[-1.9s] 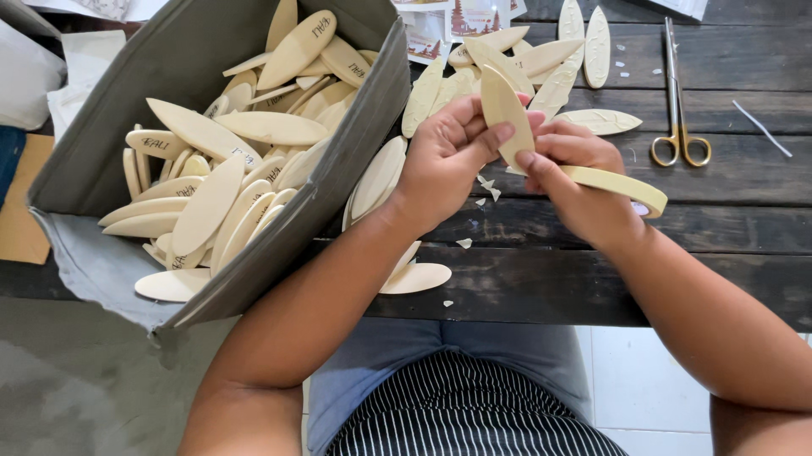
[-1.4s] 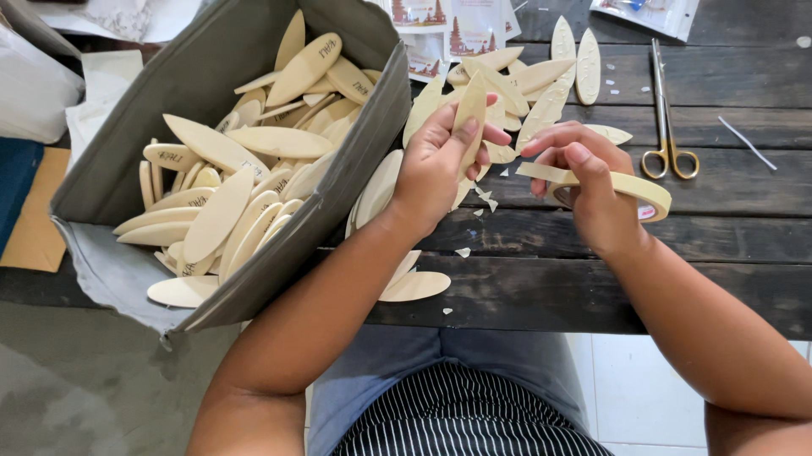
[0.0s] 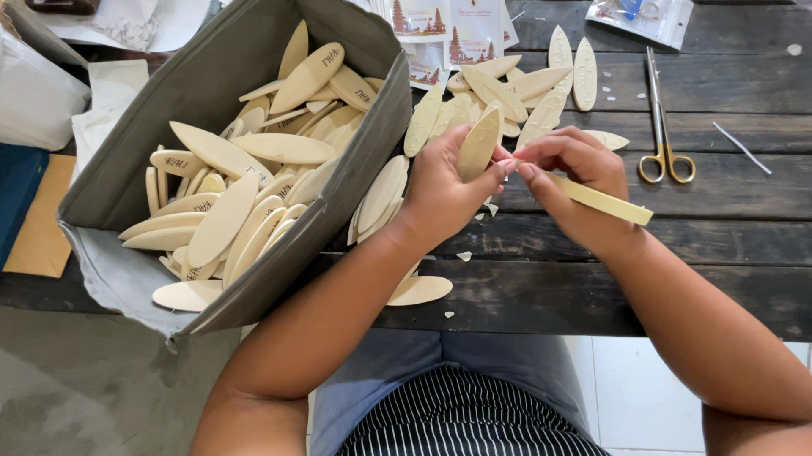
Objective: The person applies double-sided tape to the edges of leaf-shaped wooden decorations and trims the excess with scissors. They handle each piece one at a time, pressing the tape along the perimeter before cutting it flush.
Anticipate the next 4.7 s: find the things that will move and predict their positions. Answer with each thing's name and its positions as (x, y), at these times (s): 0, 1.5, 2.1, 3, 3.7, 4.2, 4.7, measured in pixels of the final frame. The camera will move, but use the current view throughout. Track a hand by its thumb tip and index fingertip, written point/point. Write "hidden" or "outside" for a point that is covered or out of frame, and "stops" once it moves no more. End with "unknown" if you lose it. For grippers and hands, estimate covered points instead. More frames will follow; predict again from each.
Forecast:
leaf-shaped wooden piece: (480, 144) (477, 145) (474, 142) (478, 155) (477, 154) (487, 162) (475, 139)
roll of pale yellow tape: (596, 200) (597, 206) (605, 201) (606, 199) (605, 199) (600, 202) (611, 186)
left hand: (511, 163)/(504, 157) (509, 162)/(501, 162) (498, 162)/(489, 157) (508, 176)/(496, 166) (506, 161)/(508, 157) (515, 171)/(515, 162) (504, 140)/(506, 117)
right hand: (520, 164)/(522, 152) (520, 169)/(522, 166) (541, 160)/(537, 166) (539, 158)/(536, 159) (534, 158)/(531, 157) (530, 162)/(528, 157) (529, 145)/(534, 149)

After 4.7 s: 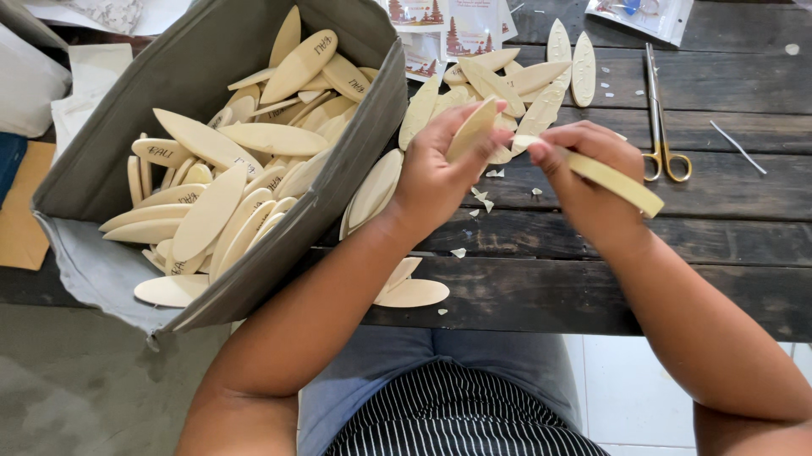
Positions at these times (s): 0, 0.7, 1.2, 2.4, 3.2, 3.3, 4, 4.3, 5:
leaf-shaped wooden piece: (472, 132) (507, 133) (539, 140) (549, 148) (549, 147) (549, 147) (557, 139) (557, 140) (556, 149)
roll of pale yellow tape: (609, 182) (628, 186) (633, 193) (641, 192) (637, 194) (636, 193) (640, 202) (647, 201) (651, 201)
left hand: (502, 133)/(503, 109) (482, 126)/(503, 115) (511, 154)/(513, 120) (523, 164)/(530, 143) (522, 164)/(531, 144) (522, 163)/(531, 145) (528, 170)/(534, 141) (529, 165)/(531, 149) (529, 169)/(534, 154)
right hand: (526, 140)/(532, 144) (535, 141)/(542, 139) (529, 150)/(533, 151) (531, 150)/(540, 154) (531, 147)/(540, 156) (530, 147)/(539, 156) (536, 154)/(548, 155) stops

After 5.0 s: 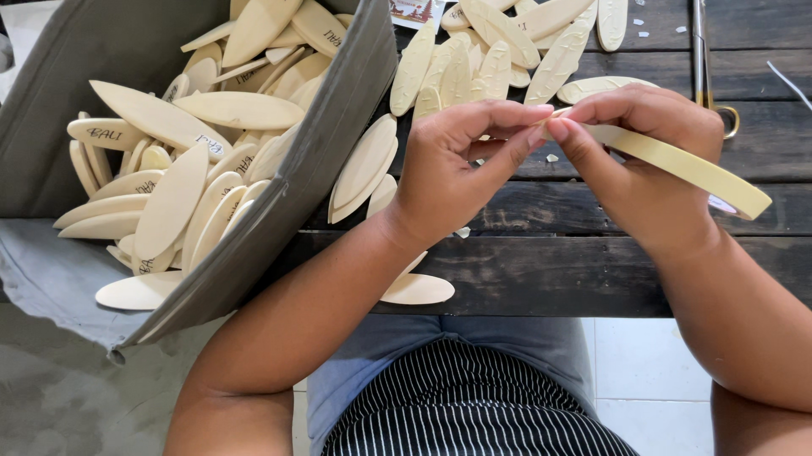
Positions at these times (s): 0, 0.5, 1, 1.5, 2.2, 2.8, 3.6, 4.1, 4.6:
leaf-shaped wooden piece: (577, 110) (576, 110) (575, 109) (576, 107) (579, 87) (591, 88) (593, 89) (596, 93) (578, 91)
roll of pale yellow tape: (695, 174) (689, 172) (685, 172) (669, 177) (673, 168) (676, 171) (680, 171) (686, 166) (668, 169)
left hand: (543, 138)/(549, 119) (540, 137)/(548, 119) (537, 136)/(548, 117) (527, 134)/(534, 120) (520, 124)/(522, 111) (528, 133)/(533, 120) (527, 135)/(536, 120) (533, 135)/(537, 118) (521, 119)/(526, 100)
right hand: (552, 117)/(567, 121) (551, 114)/(567, 122) (551, 113)/(568, 121) (545, 120)/(561, 97) (549, 117)/(584, 120) (556, 102)/(594, 119) (562, 100)/(599, 120) (564, 99)/(636, 53) (544, 121)/(592, 68)

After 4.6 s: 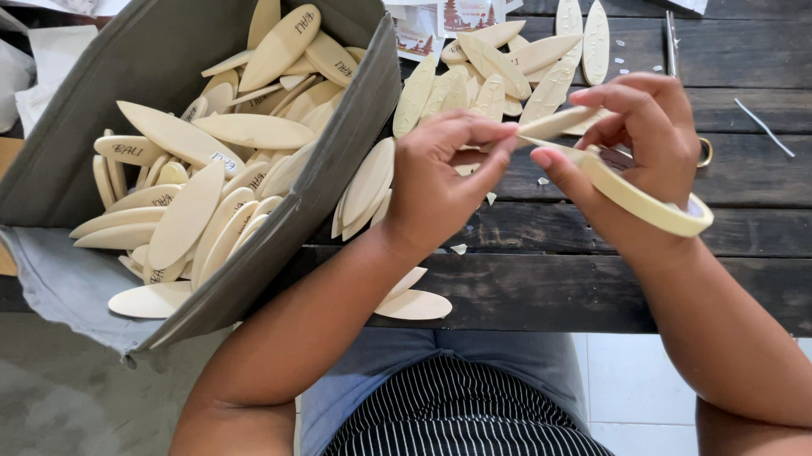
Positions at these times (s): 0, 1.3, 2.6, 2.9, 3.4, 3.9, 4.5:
leaf-shaped wooden piece: (566, 122) (594, 135) (539, 143) (527, 120) (556, 144) (562, 151) (564, 152)
roll of pale yellow tape: (647, 193) (676, 210) (651, 193) (679, 182) (684, 207) stops
left hand: (515, 146)/(520, 128) (539, 165)/(544, 156) (527, 149)/(525, 143) (507, 134)/(509, 134) (531, 161)/(534, 156) (535, 168)/(540, 158) (538, 172)/(543, 158)
right hand: (536, 147)/(578, 102) (598, 141)/(616, 148) (549, 150)/(589, 118) (545, 154)/(596, 118) (594, 143)/(611, 148) (598, 138)/(613, 150) (598, 135)/(616, 146)

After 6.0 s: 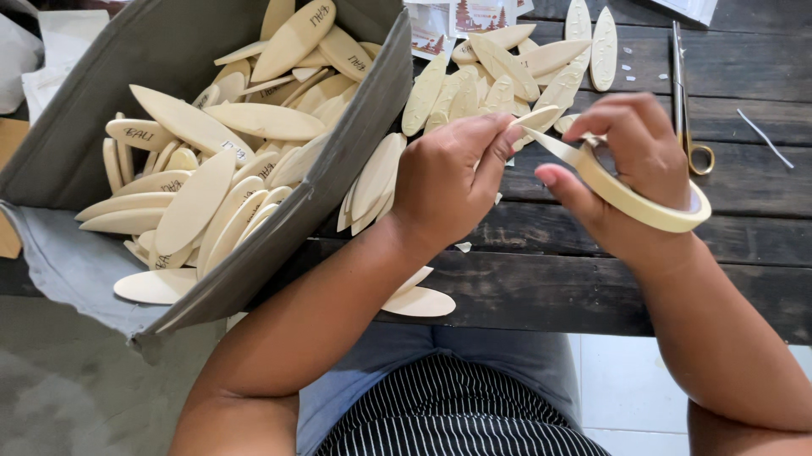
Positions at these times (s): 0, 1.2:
leaf-shaped wooden piece: (507, 133) (529, 152)
roll of pale yellow tape: (642, 185) (654, 202)
left hand: (510, 132)/(514, 131) (532, 156)/(533, 141)
right hand: (538, 170)/(573, 131) (575, 138)/(593, 151)

